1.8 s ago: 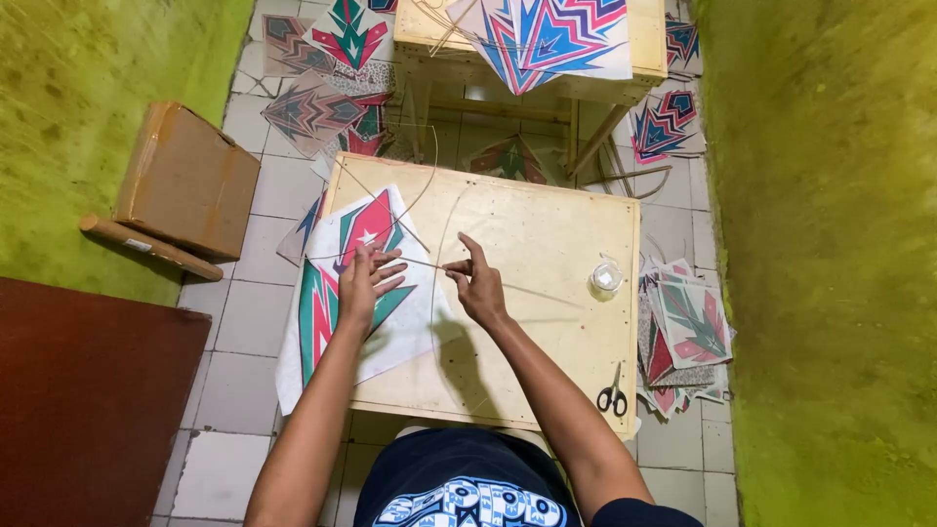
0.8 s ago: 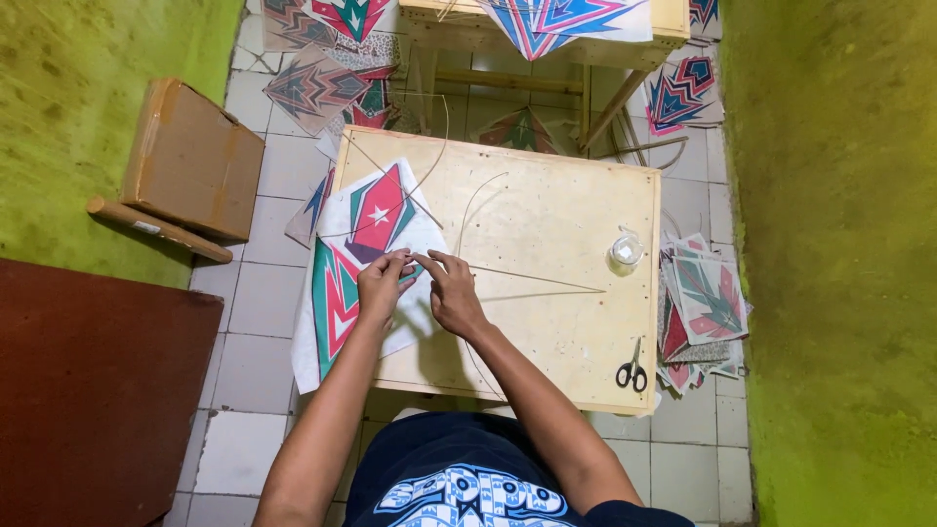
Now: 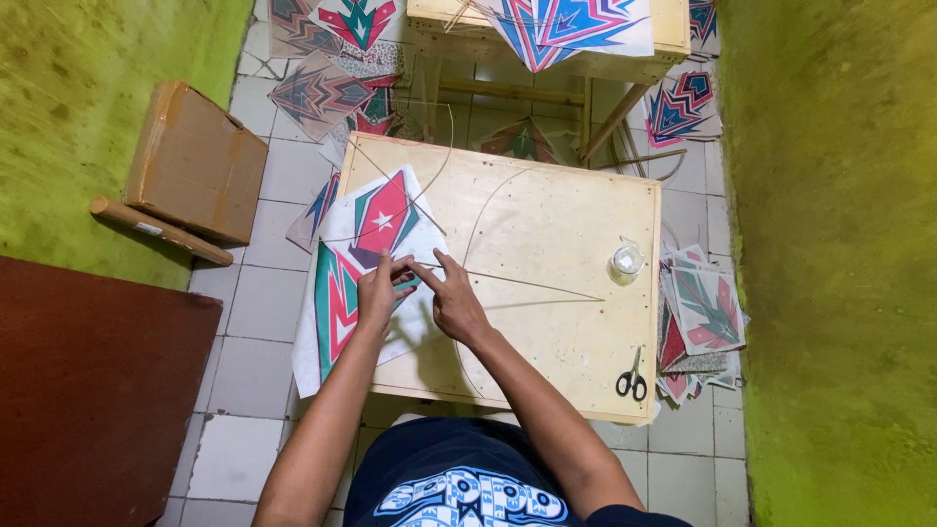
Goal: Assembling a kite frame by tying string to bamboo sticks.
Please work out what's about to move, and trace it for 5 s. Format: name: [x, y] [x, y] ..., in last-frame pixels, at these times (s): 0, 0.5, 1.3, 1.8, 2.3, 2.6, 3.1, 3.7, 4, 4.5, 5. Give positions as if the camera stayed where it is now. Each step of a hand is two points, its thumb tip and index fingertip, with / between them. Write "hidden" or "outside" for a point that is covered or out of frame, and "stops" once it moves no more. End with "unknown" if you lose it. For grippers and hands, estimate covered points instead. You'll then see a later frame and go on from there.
left hand: [386, 250]/[410, 257] [389, 250]/[409, 258] [410, 266]/[413, 263] [413, 269]/[415, 266] [413, 271]/[417, 270] [408, 273]/[413, 271] [408, 271]/[413, 271] [404, 271]/[411, 271] stops
right hand: [443, 291]/[411, 263] [443, 291]/[414, 263] [458, 292]/[444, 270] [421, 274]/[425, 271] [429, 282]/[424, 274] [449, 294]/[444, 281] [450, 298]/[449, 284] [461, 301]/[461, 284] [429, 280]/[432, 272] [438, 281]/[444, 279] [428, 282]/[426, 284]

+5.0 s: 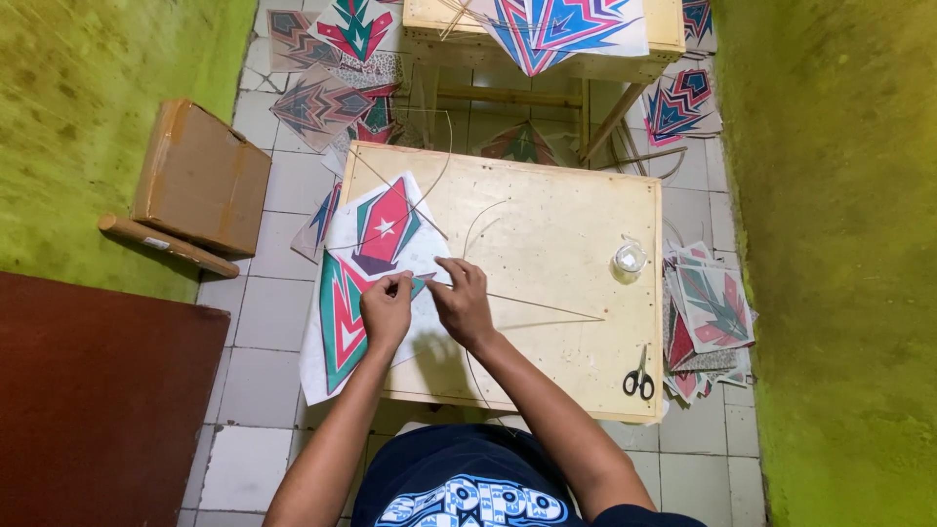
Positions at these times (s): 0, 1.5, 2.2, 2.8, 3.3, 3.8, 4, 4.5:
bamboo kite frame with string: [502, 297] [501, 295] [498, 293] [488, 292] [486, 293] [484, 293] [485, 284] [508, 264]
left hand: [409, 278]/[413, 281] [405, 277]/[411, 278] [400, 275]/[404, 272] [384, 272]/[387, 271] [381, 271]/[385, 273] [378, 272]/[384, 272] [374, 258]/[384, 255] [455, 255]/[451, 252]
right hand: [430, 285]/[429, 286] [477, 306]/[477, 291] [475, 312]/[469, 285] [479, 305]/[471, 286] [475, 294]/[479, 288] [484, 294]/[486, 293] [487, 285]/[488, 285] [509, 266]/[510, 266]

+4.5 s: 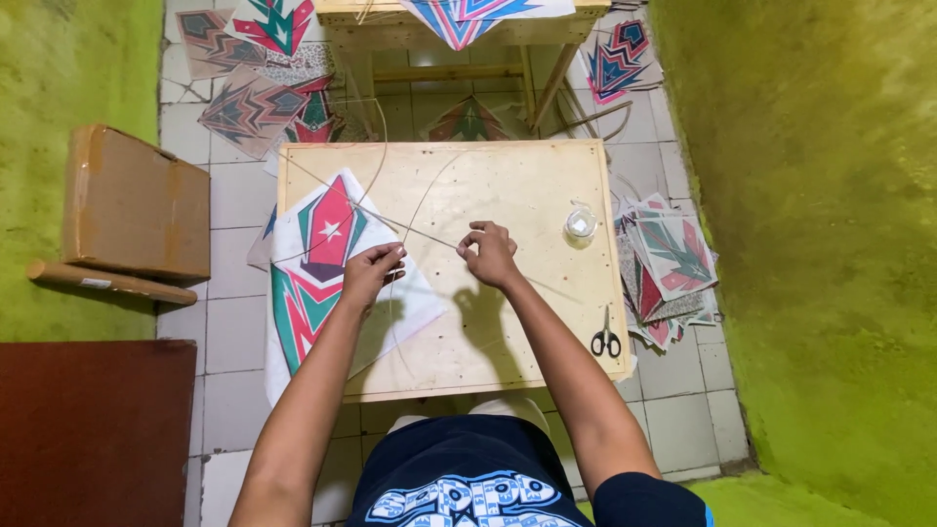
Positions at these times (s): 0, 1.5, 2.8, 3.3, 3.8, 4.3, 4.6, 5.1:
bamboo kite frame with string: [458, 249] [474, 232] [474, 199] [480, 198] [480, 201] [483, 206] [484, 210] [482, 218]
left hand: [401, 249]/[398, 245] [411, 263]/[407, 254] [432, 259]/[420, 257] [436, 259]/[426, 256] [432, 262]/[424, 258] [430, 268]/[422, 264] [429, 270]/[421, 265] [429, 280]/[421, 274]
right hand: [460, 250]/[461, 250] [477, 231]/[474, 234] [577, 240]/[585, 222] [469, 253]/[451, 232] [461, 263]/[443, 243] [472, 252]/[459, 230] [467, 259]/[455, 238] [484, 225]/[489, 229]

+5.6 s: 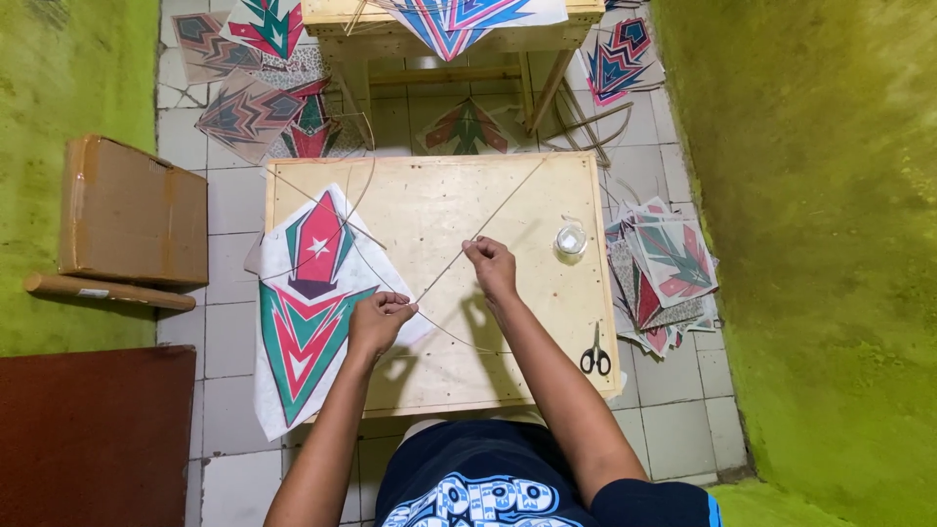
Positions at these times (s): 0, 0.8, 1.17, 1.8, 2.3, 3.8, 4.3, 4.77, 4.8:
bamboo kite frame with string: [471, 242] [465, 245] [469, 247] [458, 268] [459, 260] [445, 247] [444, 252] stops
left hand: [413, 311]/[406, 305] [411, 315]/[403, 307] [405, 325]/[383, 304] [441, 292]/[442, 289] [437, 287]/[439, 286] [428, 266]/[429, 268] [427, 270]/[430, 271] stops
right hand: [464, 242]/[468, 246] [455, 247]/[460, 248] [475, 232]/[479, 235] [468, 239]/[472, 243] [488, 224]/[492, 227] [543, 257]/[527, 215] [482, 265]/[464, 240] [475, 271]/[459, 249] [477, 270]/[460, 248]

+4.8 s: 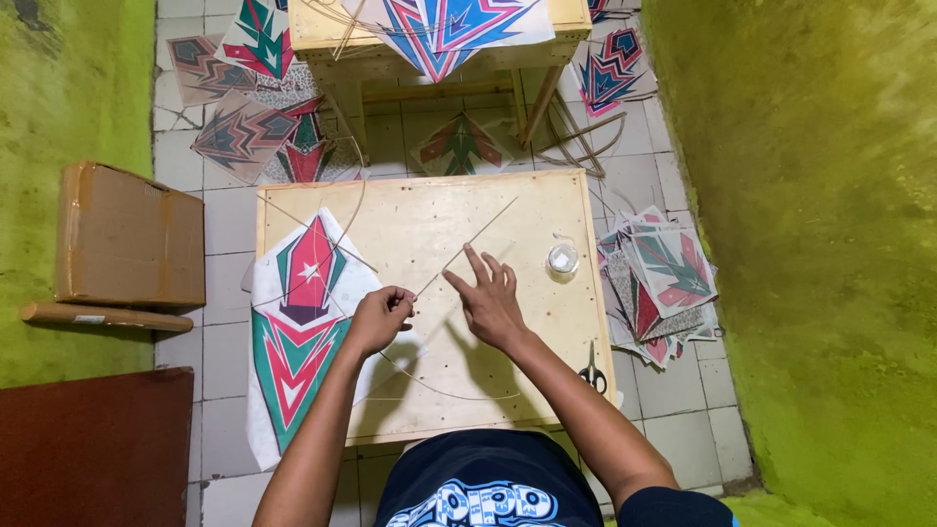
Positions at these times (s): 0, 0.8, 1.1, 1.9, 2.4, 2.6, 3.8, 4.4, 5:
right hand: [464, 298]/[447, 275] [479, 289]/[459, 258] [454, 316]/[424, 293] [468, 291]/[457, 271] [553, 271]/[561, 258] [551, 276]/[556, 264] [466, 289]/[452, 267] [476, 286]/[455, 259] [449, 309]/[430, 282]

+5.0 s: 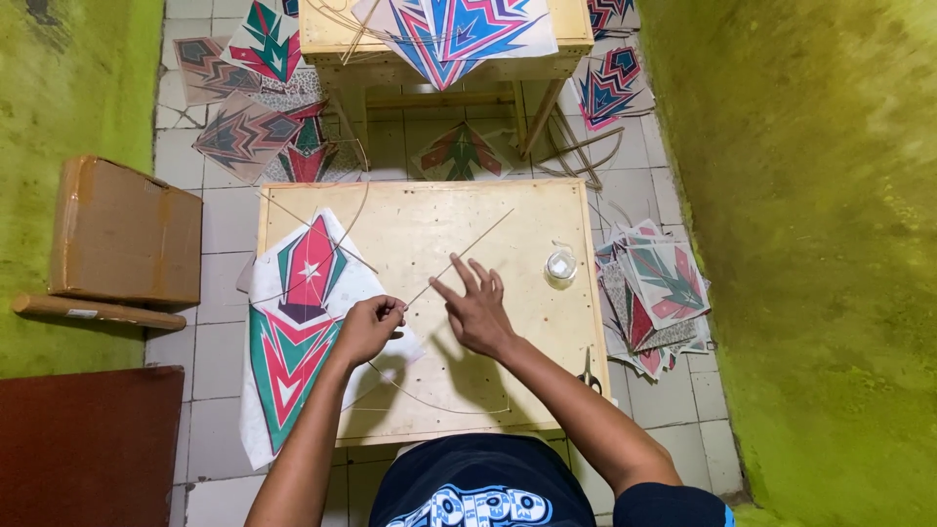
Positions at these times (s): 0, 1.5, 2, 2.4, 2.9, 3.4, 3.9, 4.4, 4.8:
left hand: [402, 312]/[406, 312] [405, 306]/[409, 306] [403, 309]/[406, 309] [400, 318]/[404, 319] [403, 319]/[397, 308] [443, 291]/[443, 283] [438, 286]/[441, 284] [436, 276]/[440, 273] [436, 276]/[440, 271]
right hand: [449, 309]/[432, 282] [452, 313]/[422, 294] [492, 260]/[483, 233] [522, 223]/[549, 211] [511, 230]/[529, 215] [493, 236]/[507, 225] [552, 256]/[560, 243] [546, 280]/[553, 270] [558, 270]/[569, 253]

